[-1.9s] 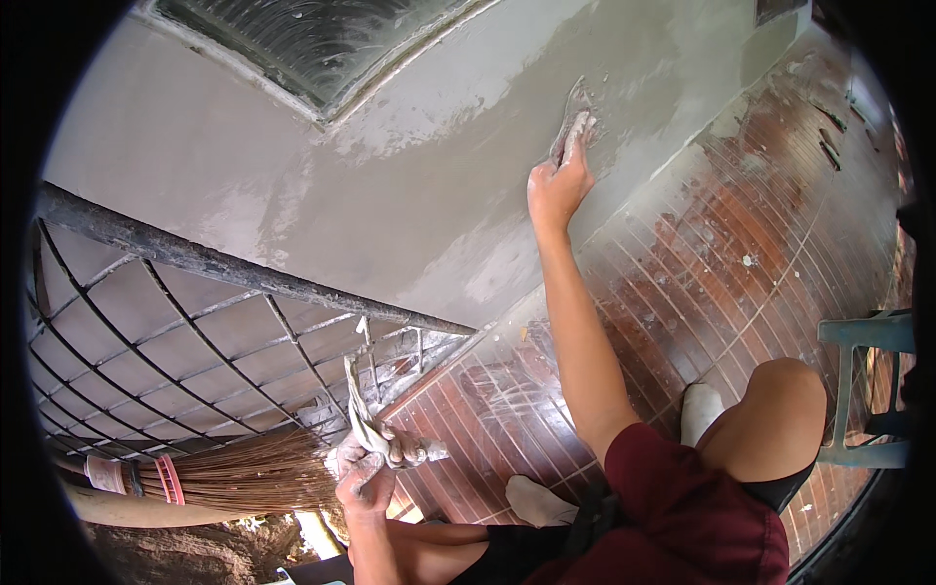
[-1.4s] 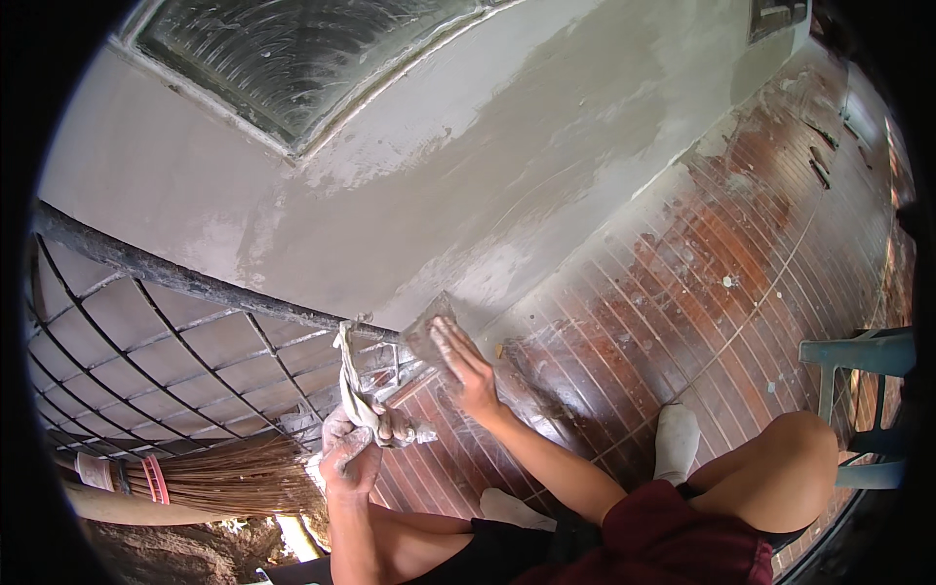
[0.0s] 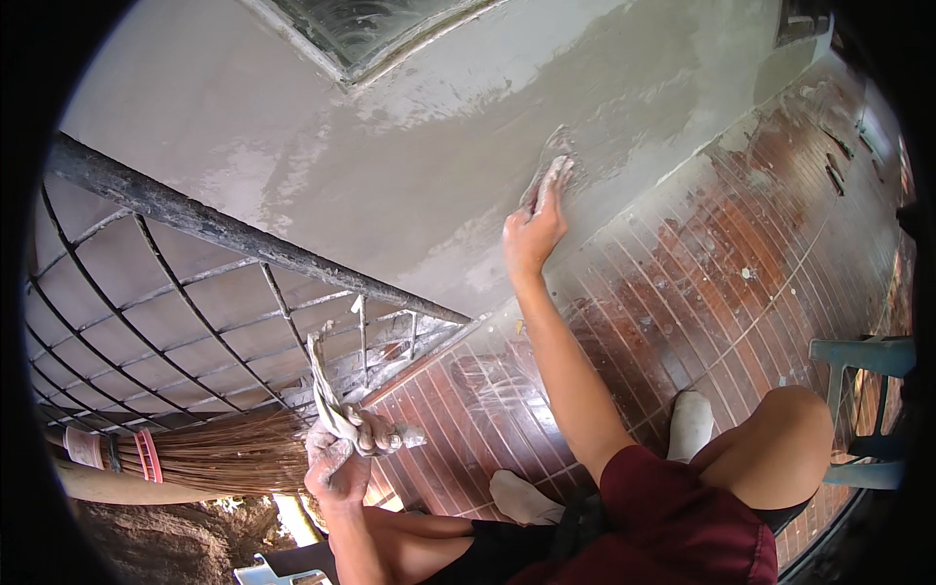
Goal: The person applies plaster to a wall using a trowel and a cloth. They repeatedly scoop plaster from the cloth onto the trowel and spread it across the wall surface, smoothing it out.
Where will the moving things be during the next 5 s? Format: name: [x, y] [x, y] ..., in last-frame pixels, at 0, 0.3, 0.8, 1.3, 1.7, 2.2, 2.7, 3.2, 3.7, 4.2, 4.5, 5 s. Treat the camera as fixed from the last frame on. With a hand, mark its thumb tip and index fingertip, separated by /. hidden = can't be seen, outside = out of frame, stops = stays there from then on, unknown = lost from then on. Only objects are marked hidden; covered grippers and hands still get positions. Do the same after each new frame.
red plaster scraper: [550, 167] [423, 306] [485, 195] [496, 308] [491, 223] [619, 231] [596, 140] [610, 255] [653, 97] [489, 270] [515, 284] [521, 309]
plaster-stained white cloth: [336, 412] [338, 409] [325, 432] [319, 430] [308, 432] [381, 406] [417, 399] [434, 412] [405, 441] [447, 411] [440, 317] [480, 313]
left hand: [343, 447]/[355, 417] [341, 443]/[356, 411] [332, 468]/[345, 434] [321, 465]/[333, 429] [318, 466]/[328, 432] [376, 431]/[393, 402] [421, 437]/[433, 404] [439, 450]/[450, 420] [411, 474]/[419, 443] [436, 431]/[451, 413] [451, 340]/[452, 334] [461, 346]/[485, 325]
right hand: [526, 213]/[552, 169] [435, 334]/[424, 297] [468, 249]/[488, 191] [490, 340]/[497, 296] [473, 271]/[493, 226] [603, 259]/[611, 236] [568, 173]/[600, 139] [592, 280]/[608, 253] [632, 116]/[658, 93] [510, 303]/[502, 265] [537, 290]/[525, 279] [545, 303]/[522, 290]

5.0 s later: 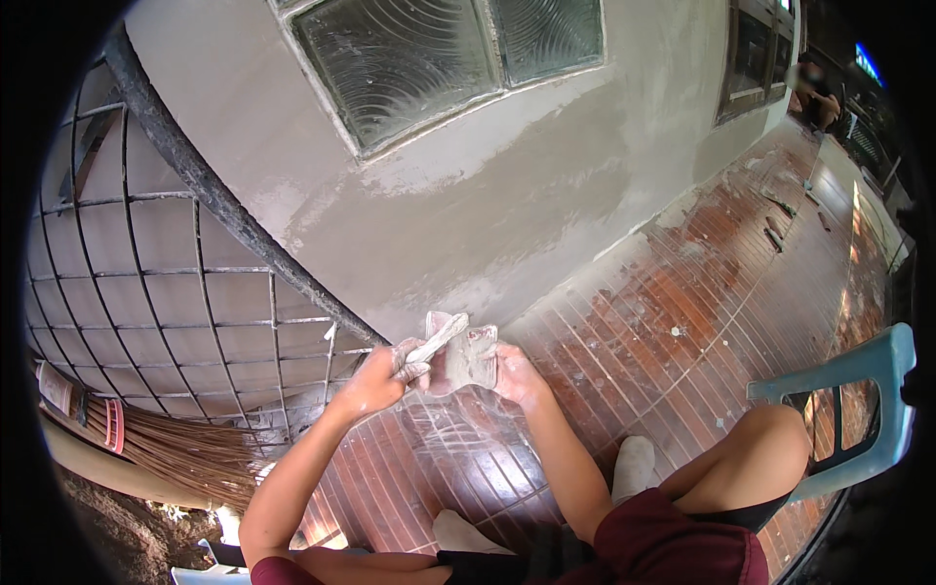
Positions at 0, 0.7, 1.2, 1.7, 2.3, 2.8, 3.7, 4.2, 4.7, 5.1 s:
red plaster scraper: [465, 357] [466, 361] [447, 358] [443, 356] [447, 352] [446, 354] [461, 341] [469, 324] [497, 304] [577, 170]
plaster-stained white cloth: [429, 347] [415, 333] [413, 354] [413, 350] [416, 338] [416, 348] [431, 366] [385, 334] [385, 356] [381, 364]
left hand: [411, 372]/[432, 357] [408, 342]/[419, 352] [390, 362]/[396, 352] [403, 352]/[406, 344] [407, 355]/[418, 331] [415, 356]/[421, 335] [410, 383]/[428, 362] [396, 343]/[390, 331] [392, 366]/[391, 348] [385, 374]/[389, 358]
right hand: [485, 352]/[467, 341] [489, 349]/[470, 343] [473, 348]/[458, 341] [466, 350]/[452, 339] [472, 349]/[455, 336] [472, 349]/[455, 338] [486, 341]/[472, 329] [492, 332]/[477, 316] [510, 320]/[498, 295] [550, 201]/[565, 173]

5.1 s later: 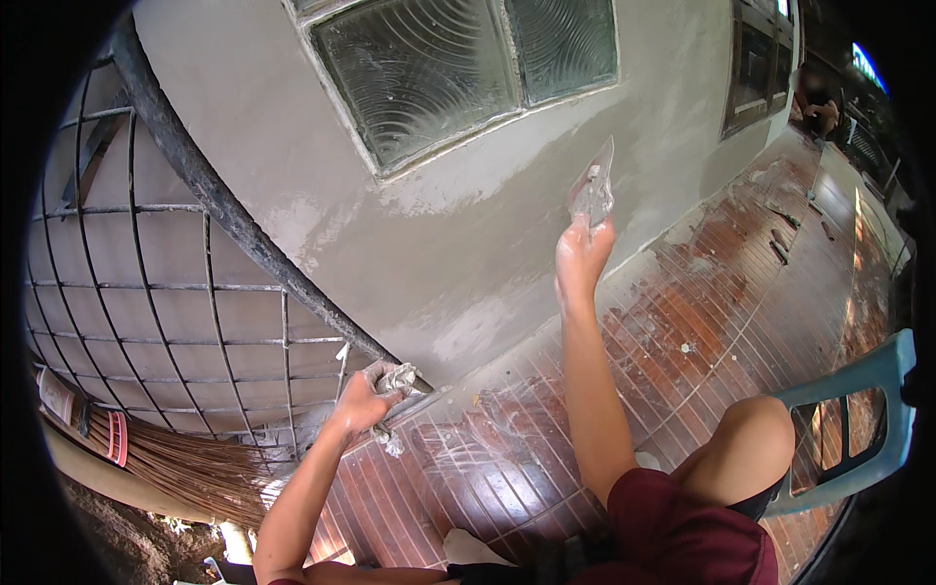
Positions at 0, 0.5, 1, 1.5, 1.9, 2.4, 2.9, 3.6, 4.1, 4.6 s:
red plaster scraper: [592, 190] [542, 211] [407, 269] [495, 155] [556, 167] [418, 268] [469, 211] [465, 243] [500, 293] [399, 361]
plaster-stained white cloth: [393, 385] [400, 379] [397, 392] [383, 418] [385, 429] [383, 443] [360, 453] [344, 457] [348, 455] [327, 454]
left hand: [398, 395]/[402, 379] [408, 387]/[409, 374] [404, 401]/[407, 388] [392, 424]/[396, 410] [391, 443]/[400, 422] [391, 454]/[397, 429] [369, 458]/[372, 438] [351, 464]/[351, 444] [351, 465]/[354, 442] [336, 458]/[331, 442]
right hand: [567, 221]/[581, 194] [529, 244]/[544, 196] [424, 297]/[406, 278] [482, 200]/[491, 152] [534, 198]/[544, 158] [434, 286]/[428, 245] [463, 252]/[468, 204] [461, 278]/[464, 239] [480, 329]/[504, 285] [404, 384]/[401, 353]

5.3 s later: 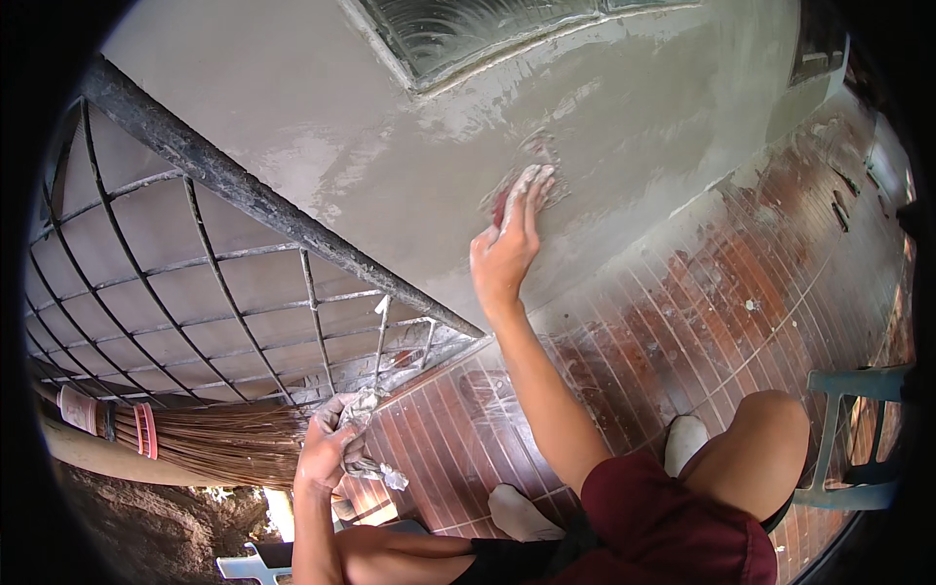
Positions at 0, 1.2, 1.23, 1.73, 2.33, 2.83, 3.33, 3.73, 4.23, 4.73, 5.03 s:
red plaster scraper: [522, 181] [461, 305] [460, 316] [566, 311] [657, 234] [619, 214] [524, 275] [463, 388] [500, 373] [487, 369] [485, 366]
plaster-stained white cloth: [358, 418] [360, 396] [361, 393] [388, 368] [388, 374] [347, 411] [332, 410] [359, 399] [423, 370] [442, 377] [443, 368]
left hand: [365, 425]/[362, 402] [361, 401]/[360, 378] [363, 399]/[362, 376] [391, 379]/[393, 353] [390, 381]/[393, 358] [352, 415]/[350, 395] [337, 413]/[336, 396] [364, 404]/[363, 384] [426, 378]/[434, 369] [435, 380]/[444, 372] [444, 373]/[454, 361]
right hand: [498, 232]/[525, 180] [457, 338]/[476, 290] [461, 354]/[477, 305] [593, 328]/[574, 304] [650, 239]/[654, 229] [595, 229]/[613, 217] [498, 300]/[518, 275] [473, 403]/[466, 385] [538, 363]/[515, 357] [528, 355]/[502, 352] [524, 351]/[496, 349]

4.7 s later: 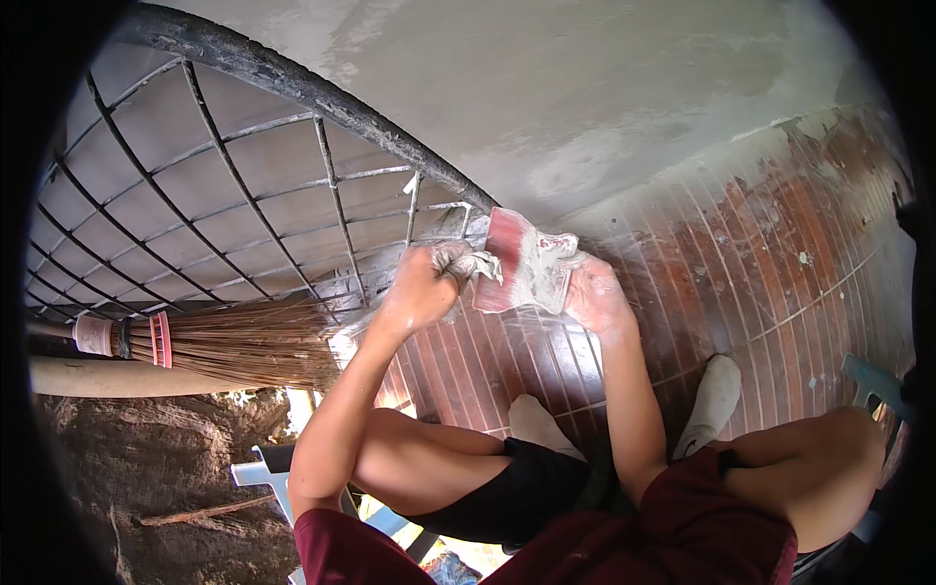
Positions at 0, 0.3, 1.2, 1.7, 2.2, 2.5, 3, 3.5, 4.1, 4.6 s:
red plaster scraper: [524, 265] [521, 260] [519, 259] [522, 258] [538, 249] [557, 245] [662, 188] [722, 198] [636, 222] [581, 211]
plaster-stained white cloth: [472, 266] [474, 255] [455, 250] [465, 244] [488, 243] [507, 232] [639, 163] [585, 225] [518, 313] [543, 355]
left hand: [464, 270]/[475, 262] [473, 260]/[487, 249] [459, 257]/[470, 240] [465, 248]/[475, 231] [494, 254]/[495, 232] [501, 244]/[494, 223] [606, 184]/[628, 170] [554, 255]/[579, 230] [527, 319]/[530, 315] [545, 365]/[549, 371]
right hand: [569, 254]/[541, 248] [565, 248]/[535, 243] [569, 246]/[538, 240] [571, 245]/[540, 240] [584, 239]/[553, 233] [599, 234]/[568, 228] [706, 194]/[679, 178] [746, 220]/[735, 190] [654, 244]/[642, 199] [611, 232]/[595, 195]

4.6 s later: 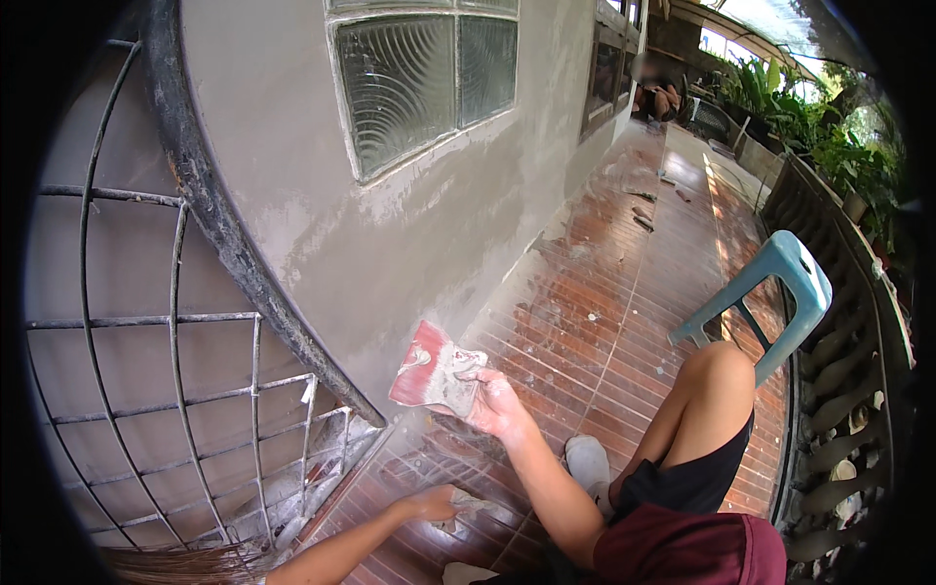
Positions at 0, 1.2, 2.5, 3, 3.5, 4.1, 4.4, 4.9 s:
red plaster scraper: [437, 373] [438, 390] [389, 342] [387, 342] [379, 347] [353, 365] [386, 365] [413, 340]
plaster-stained white cloth: [462, 506] [407, 543] [395, 548] [396, 547] [385, 548] [383, 554] [382, 547] [378, 543]
left hand: [470, 511]/[475, 515] [424, 539]/[420, 544] [409, 540]/[413, 545] [415, 540]/[409, 545] [403, 539]/[401, 545] [397, 543]/[404, 543] [397, 535]/[403, 538] [392, 532]/[406, 528]
right hand: [466, 373]/[440, 358] [440, 405]/[433, 395] [377, 370]/[393, 338] [379, 386]/[393, 347] [368, 393]/[385, 352] [342, 408]/[355, 367] [366, 414]/[376, 369] [390, 380]/[406, 339]

